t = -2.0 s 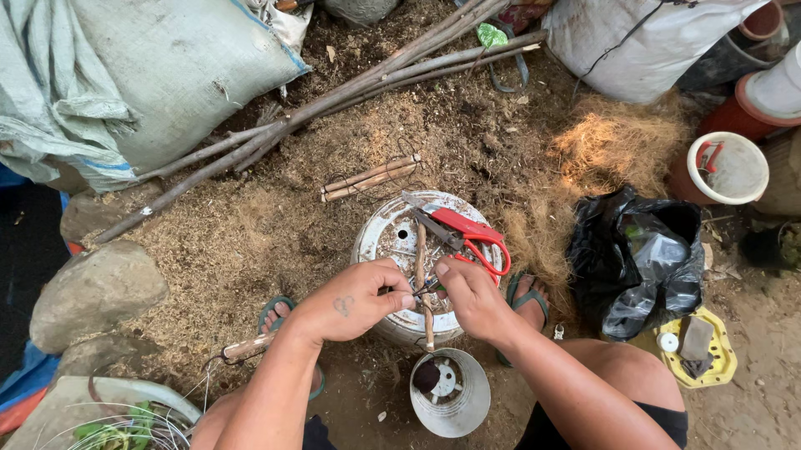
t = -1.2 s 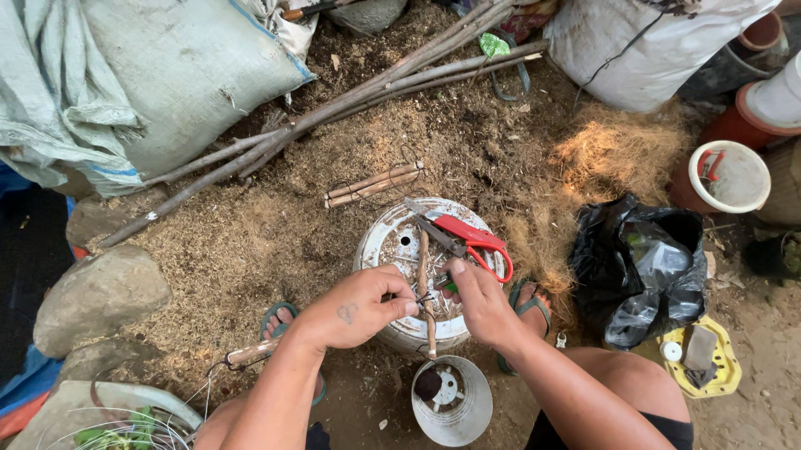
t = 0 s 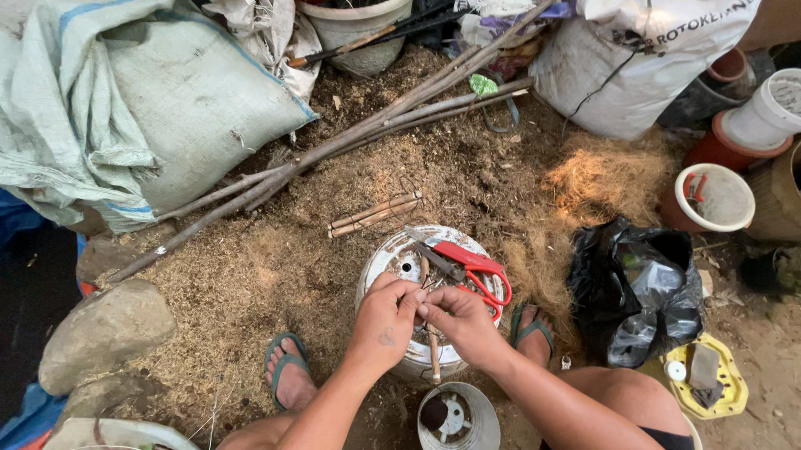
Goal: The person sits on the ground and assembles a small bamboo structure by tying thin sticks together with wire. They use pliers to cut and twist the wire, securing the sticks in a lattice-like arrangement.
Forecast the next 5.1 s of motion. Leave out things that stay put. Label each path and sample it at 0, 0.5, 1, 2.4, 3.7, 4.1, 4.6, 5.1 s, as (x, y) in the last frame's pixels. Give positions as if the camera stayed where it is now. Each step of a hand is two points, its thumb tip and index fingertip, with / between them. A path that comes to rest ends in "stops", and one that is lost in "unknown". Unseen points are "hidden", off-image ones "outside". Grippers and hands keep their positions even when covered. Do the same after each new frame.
short brown stick tied with black wire: hidden hidden hidden (376, 401) (383, 369) (397, 340) (417, 296) outside
left hand: (419, 293)/(420, 297) (413, 297)/(416, 297) (403, 279)/(401, 282) (420, 298)/(407, 262) (425, 293)/(419, 296) (420, 292)/(415, 291) (411, 301)/(404, 296) outside
right hand: (421, 307)/(417, 306) (442, 296)/(437, 294) (437, 295)/(437, 293) (426, 297)/(423, 290) (435, 286)/(437, 282) (439, 283)/(441, 279) (432, 279)/(433, 274) outside

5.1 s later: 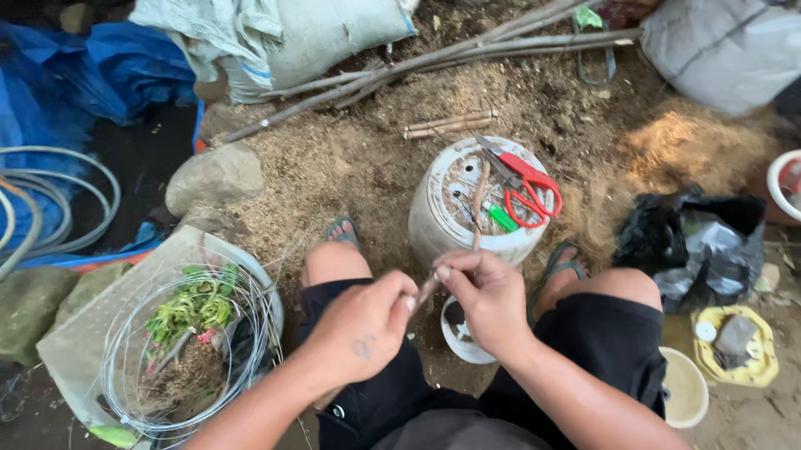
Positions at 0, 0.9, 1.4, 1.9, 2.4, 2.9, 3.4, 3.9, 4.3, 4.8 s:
short brown stick tied with black wire: (419, 300) (378, 361) hidden hidden hidden (454, 196) (459, 180) (463, 166) (458, 168) (468, 166)
left hand: (410, 295)/(408, 294) (455, 288)/(450, 290) (500, 170)/(503, 169) (513, 166)/(514, 174) (509, 156)/(511, 163) (519, 166)/(521, 160) (517, 161)/(513, 166) (518, 167)/(516, 173) (511, 174)/(505, 169) (505, 180)/(507, 177)
right hand: (441, 265)/(441, 262) (461, 298)/(464, 298) (516, 170)/(516, 166) (522, 168)/(521, 169) (524, 166)/(525, 169) (519, 167)/(517, 165) (522, 170)/(519, 159) (521, 184)/(519, 181) (516, 196)/(514, 192) (516, 194)/(515, 190)

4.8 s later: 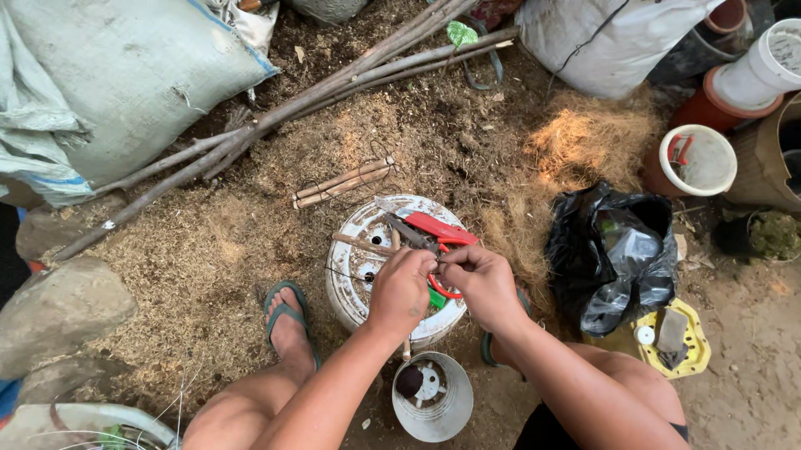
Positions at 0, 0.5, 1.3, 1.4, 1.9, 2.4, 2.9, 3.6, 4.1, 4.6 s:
short brown stick tied with black wire: (382, 250) (372, 259) (369, 256) (371, 255) (378, 251) (381, 248) (378, 255) (379, 257) (374, 260) (370, 277)
left hand: (428, 263)/(429, 258) (429, 258)/(433, 264) (428, 256)/(432, 267) (428, 256)/(431, 265) (426, 258)/(428, 266) (422, 265)/(426, 272) (425, 288)/(428, 285) (426, 289)/(429, 284) stops
right hand: (444, 270)/(442, 264) (438, 270)/(436, 257) (437, 270)/(435, 263) (437, 272)/(434, 264) (452, 249)/(451, 251) (455, 242)/(454, 248) (444, 256)/(444, 257) (445, 255)/(446, 256) (445, 258)/(445, 260) (452, 252)/(451, 257)

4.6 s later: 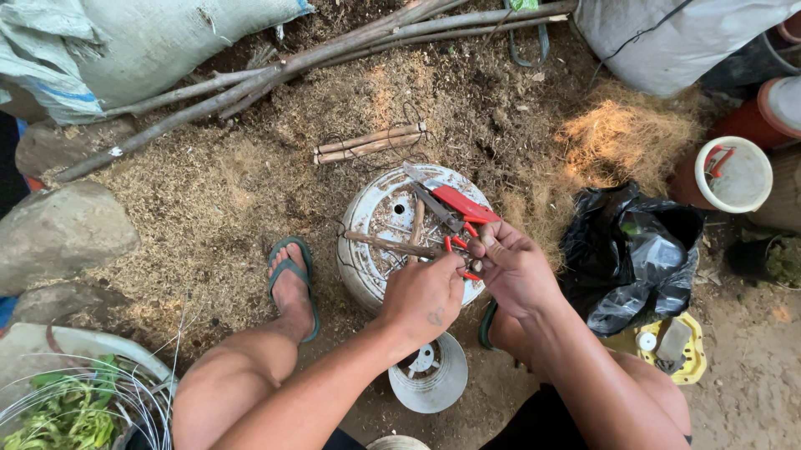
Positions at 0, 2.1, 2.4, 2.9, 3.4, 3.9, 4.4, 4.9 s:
short brown stick tied with black wire: (397, 246) hidden hidden hidden hidden hidden (453, 307) (465, 316)

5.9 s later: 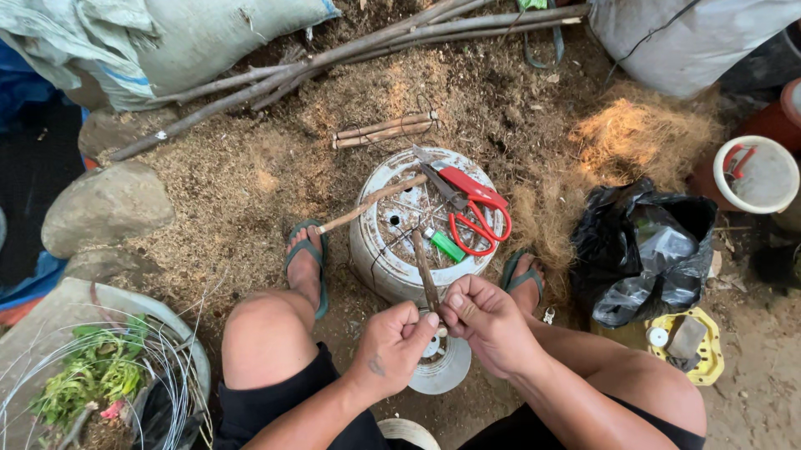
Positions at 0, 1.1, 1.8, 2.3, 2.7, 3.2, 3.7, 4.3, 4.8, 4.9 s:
short brown stick tied with black wire: (425, 275) (421, 266) (410, 266) (410, 265) (414, 259) (417, 259) (418, 261) (428, 261) stops
left hand: (435, 319)/(408, 341) (392, 292)/(398, 307) (391, 296)/(393, 288) (390, 302)/(391, 295) (393, 311)/(390, 293) (396, 314)/(397, 288) (398, 305)/(396, 293) (407, 302)/(407, 295) (393, 289)/(389, 287) (391, 286)/(387, 287)
right hand: (455, 296)/(452, 304) (439, 287)/(434, 291) (415, 314)/(406, 304) (415, 312)/(408, 305) (409, 310)/(403, 306) (412, 299)/(410, 296) (419, 295)/(411, 297) (420, 292)/(417, 300) (433, 290)/(432, 290) (438, 288)/(437, 287)

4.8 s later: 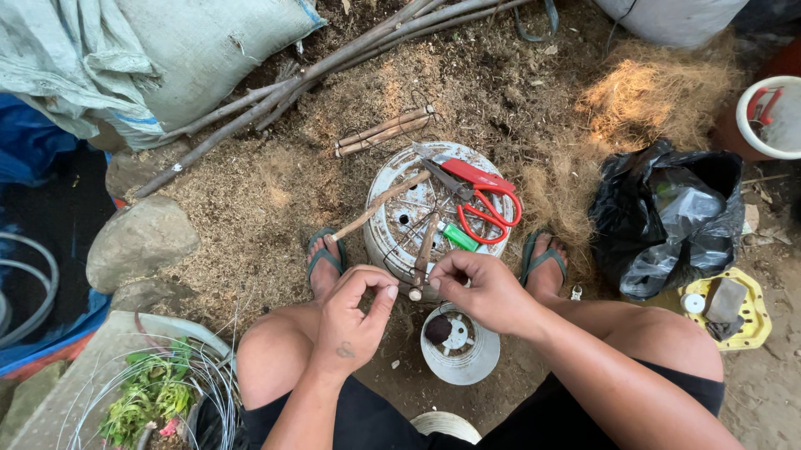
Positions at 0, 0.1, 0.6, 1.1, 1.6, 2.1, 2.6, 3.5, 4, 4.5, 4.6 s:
short brown stick tied with black wire: (423, 256) (424, 255) (430, 285) (432, 262) (424, 262) (427, 257) (431, 252) (419, 261) stops
left hand: (392, 287)/(388, 286) (391, 285)/(387, 286) (403, 291)/(405, 295) (413, 287)/(412, 290) (410, 279)/(412, 283) (429, 281)/(428, 284) (434, 280)/(435, 278) (424, 283)/(429, 255) (420, 295)/(414, 268) (416, 288)/(411, 267) (419, 284)/(414, 269)
right hand: (435, 284)/(434, 284) (439, 281)/(438, 280) (451, 279)/(459, 291) (460, 219)/(467, 236) (435, 248)/(447, 239) (442, 277)/(433, 268) (440, 291)/(441, 285) (432, 317)/(428, 309) (437, 286)/(438, 274) (435, 286)/(431, 287) (435, 284)/(431, 288)

